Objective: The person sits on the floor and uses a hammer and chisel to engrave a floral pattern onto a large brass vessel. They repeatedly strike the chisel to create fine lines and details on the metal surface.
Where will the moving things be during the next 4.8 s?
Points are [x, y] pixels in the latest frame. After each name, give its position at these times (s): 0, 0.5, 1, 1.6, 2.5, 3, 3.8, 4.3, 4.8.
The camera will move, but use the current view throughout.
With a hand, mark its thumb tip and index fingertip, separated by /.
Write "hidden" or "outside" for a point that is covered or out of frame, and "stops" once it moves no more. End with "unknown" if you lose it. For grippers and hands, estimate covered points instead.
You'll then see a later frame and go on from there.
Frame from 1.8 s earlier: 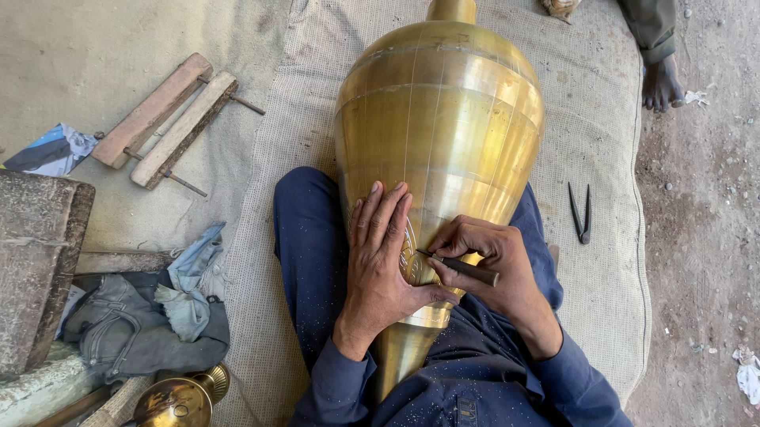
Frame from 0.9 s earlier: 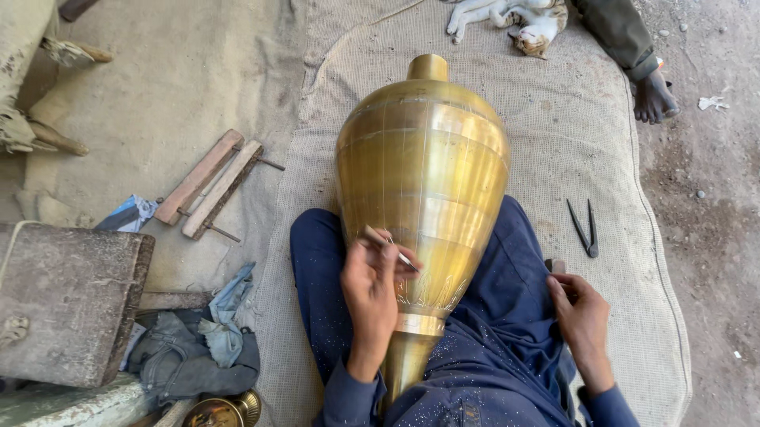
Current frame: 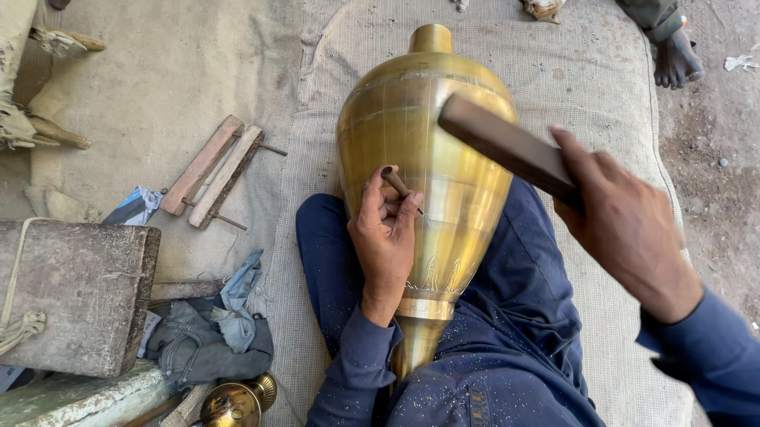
small metal chisel: [403, 191] [408, 194] [409, 191] [413, 193] [403, 195] [412, 189] [416, 194] [421, 198] [421, 199]
dark wooden striking stick: [552, 170] [539, 160] [531, 152] [537, 161] [543, 162] [529, 153] [532, 153] [557, 181] [546, 181]
left hand: [418, 194]/[394, 166] [422, 194]/[396, 162] [425, 196]/[402, 168] [429, 200]/[407, 169] [418, 195]/[399, 167] [427, 196]/[407, 167] [432, 202]/[413, 170] [435, 207]/[415, 172] [437, 211]/[418, 173]
right hand: [549, 199]/[555, 138] [540, 182]/[493, 128] [538, 198]/[507, 132] [546, 210]/[518, 143] [551, 213]/[534, 129] [542, 205]/[514, 135] [549, 211]/[526, 148] [551, 215]/[528, 150] [559, 232]/[539, 167]

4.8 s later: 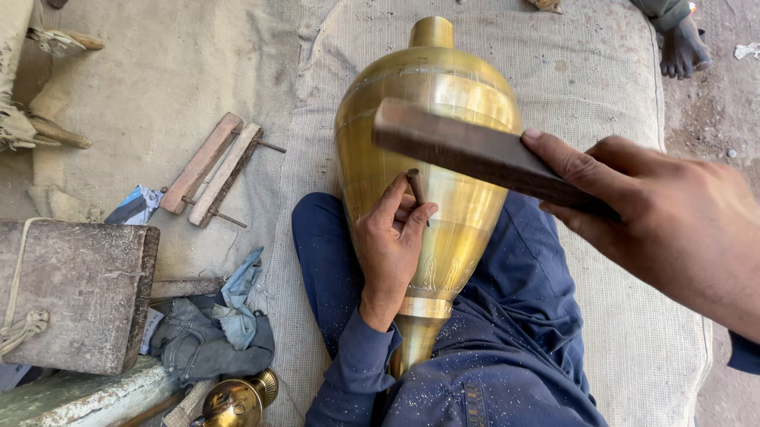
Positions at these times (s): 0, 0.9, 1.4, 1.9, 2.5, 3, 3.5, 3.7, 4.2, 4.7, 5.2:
small metal chisel: [419, 195] [425, 205] [428, 208] [432, 209] [439, 223] [440, 219] [441, 226] [445, 221] [424, 215] [407, 192] [412, 192]
dark wooden striking stick: [546, 176] [566, 208] [567, 205] [572, 215] [580, 217] [580, 213] [587, 236] [583, 236] [585, 234] [570, 180] [544, 159]
left hand: [436, 207]/[415, 169] [439, 213]/[420, 174] [443, 218]/[426, 179] [445, 222]/[430, 185] [451, 238]/[442, 198] [449, 235]/[441, 196] [449, 237]/[443, 200] [452, 237]/[444, 200] [441, 226]/[436, 197] [423, 197]/[400, 167] [424, 194]/[400, 163]
right hand: [559, 228]/[538, 161] [572, 244]/[549, 174] [566, 249]/[552, 174] [579, 268]/[555, 201] [582, 270]/[583, 185] [580, 267]/[578, 191] [585, 269]/[583, 200] [567, 269]/[566, 202] [573, 268]/[573, 204] [566, 219]/[558, 149] [532, 190]/[505, 126]

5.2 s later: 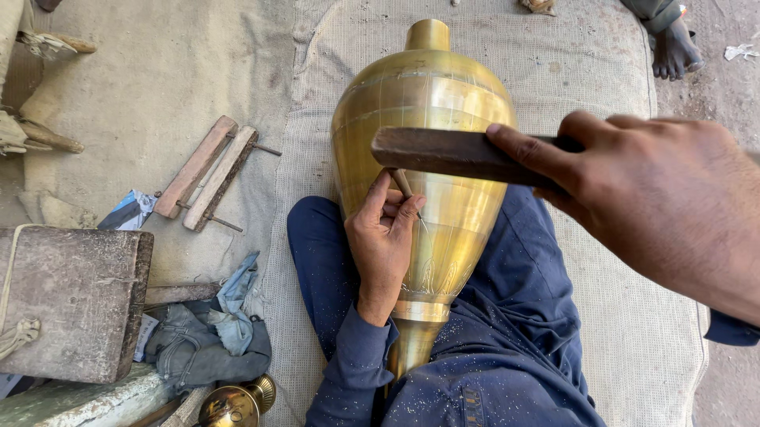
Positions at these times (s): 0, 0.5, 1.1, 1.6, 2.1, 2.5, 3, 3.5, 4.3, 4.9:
small metal chisel: [408, 195] [408, 193] [410, 196] [412, 197] [386, 182] [440, 190] [452, 188] [450, 188] [446, 193] [441, 195]
dark wooden striking stick: [540, 161] [525, 154] [525, 157] [553, 180] [570, 201] [570, 235] [567, 224] [582, 211] stops
left hand: [420, 197]/[396, 166] [422, 199]/[398, 162] [423, 203]/[401, 169] [426, 202]/[401, 168] [405, 190]/[389, 155] [442, 206]/[456, 162] [448, 207]/[467, 162] [449, 208]/[467, 165] [446, 212]/[461, 169] [443, 214]/[455, 169]
right hand: [529, 192]/[501, 128] [534, 200]/[506, 135] [537, 207]/[511, 142] [560, 222]/[542, 161] [556, 239]/[577, 160] [545, 261]/[578, 200] [548, 249]/[572, 186] [551, 249]/[578, 187] [554, 247]/[577, 181] [550, 242]/[574, 172]

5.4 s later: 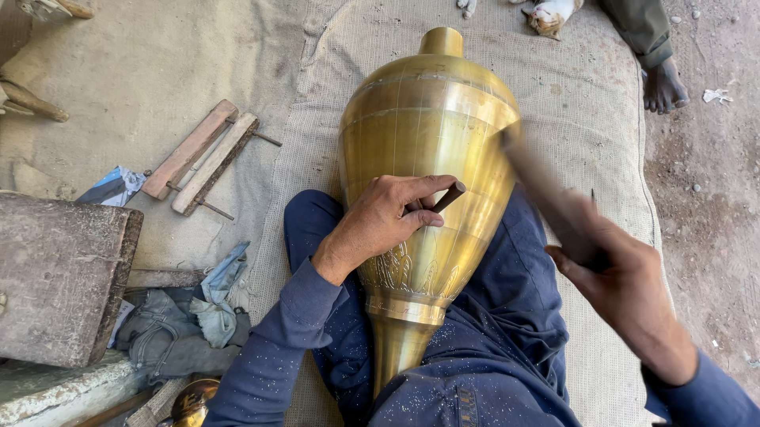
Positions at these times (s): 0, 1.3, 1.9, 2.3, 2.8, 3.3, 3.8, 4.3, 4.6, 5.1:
small metal chisel: [443, 202] [436, 206] [432, 206] [433, 205] [432, 206] [428, 208] [424, 214] [418, 214] [417, 215] [413, 225]
dark wooden striking stick: [574, 231] [564, 233] [579, 211] [567, 220] [569, 224] [558, 231] [571, 239] [565, 224] [555, 221] [567, 239]
left hand: [442, 222]/[456, 178] [438, 227]/[445, 181] [435, 228]/[441, 186] [436, 225]/[442, 183] [434, 229]/[439, 185] [433, 228]/[436, 183] [429, 233]/[431, 189] [426, 232]/[425, 187] [426, 235]/[423, 195] [421, 241]/[415, 197]
right hand: [544, 263]/[560, 200] [537, 259]/[555, 196] [549, 260]/[573, 181] [545, 256]/[561, 177] [538, 266]/[552, 189] [538, 268]/[540, 195] [543, 268]/[548, 195] [540, 254]/[540, 179] [535, 262]/[523, 191] [528, 258]/[519, 189]

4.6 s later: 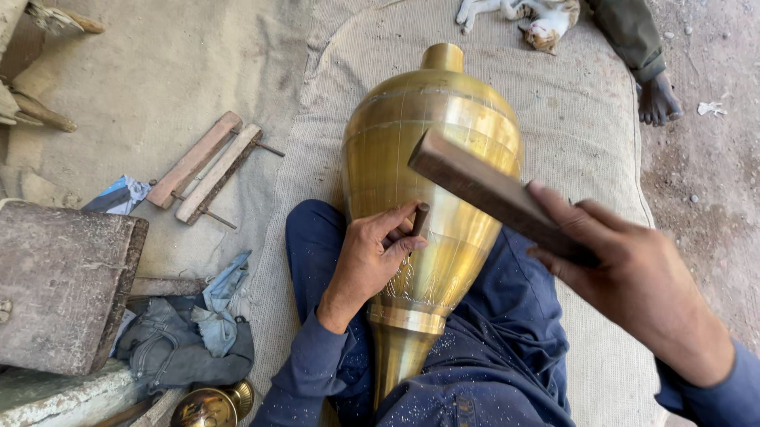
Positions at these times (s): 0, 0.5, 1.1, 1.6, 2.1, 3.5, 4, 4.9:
small metal chisel: [417, 224] [413, 234] [355, 248] [366, 254] [364, 258] [416, 222] [421, 226] [423, 224]
dark wooden striking stick: [552, 230] [564, 248] [548, 286] [530, 306] [532, 307] [576, 218] [572, 225] [563, 234]
left hand: [426, 244]/[422, 204] [421, 250]/[415, 206] [369, 248]/[350, 232] [379, 253]/[363, 238] [374, 258]/[361, 242] [429, 229]/[406, 192] [434, 232]/[422, 208] [436, 238]/[423, 200]
right hand: [533, 271]/[520, 201] [527, 267]/[516, 199] [522, 301]/[540, 269] [511, 311]/[518, 300] [511, 310]/[518, 300] [548, 244]/[516, 178] [554, 259]/[524, 191] [553, 271]/[535, 202]

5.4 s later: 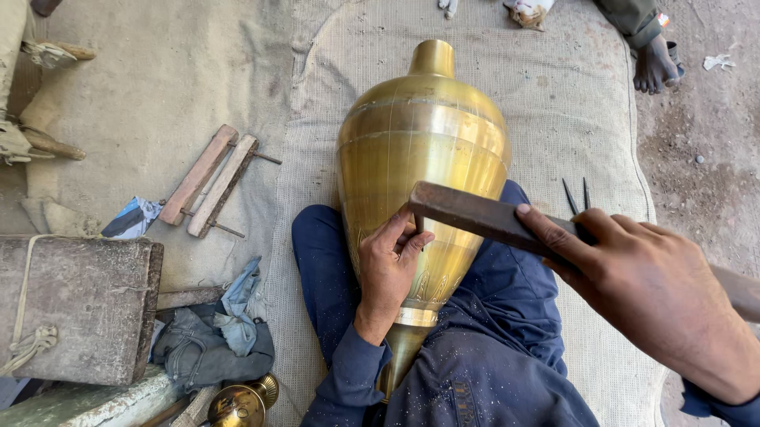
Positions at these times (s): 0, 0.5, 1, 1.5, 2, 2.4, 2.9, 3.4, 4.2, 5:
small metal chisel: [419, 225] [422, 233] [422, 231] [424, 236] [424, 233] [426, 237] [429, 244] [432, 249] [403, 220] [444, 222]
dark wooden striking stick: [570, 243] [559, 241] [552, 241] [569, 254] [553, 243] [552, 245] [558, 248] [569, 265] [542, 291] [540, 275]
left hand: [431, 236]/[416, 199] [435, 238]/[424, 214] [434, 243]/[422, 207] [435, 245]/[422, 205] [435, 247]/[425, 208] [436, 251]/[427, 210] [439, 256]/[433, 220] [440, 260]/[435, 224] [417, 234]/[411, 201] [441, 241]/[463, 205]
right hand: [549, 264]/[525, 203] [545, 270]/[526, 203] [548, 281]/[527, 214] [538, 277]/[525, 207] [529, 274]/[523, 198] [531, 276]/[522, 204] [544, 286]/[537, 218] [542, 292]/[544, 226] [527, 320]/[541, 252] [520, 296]/[553, 241]

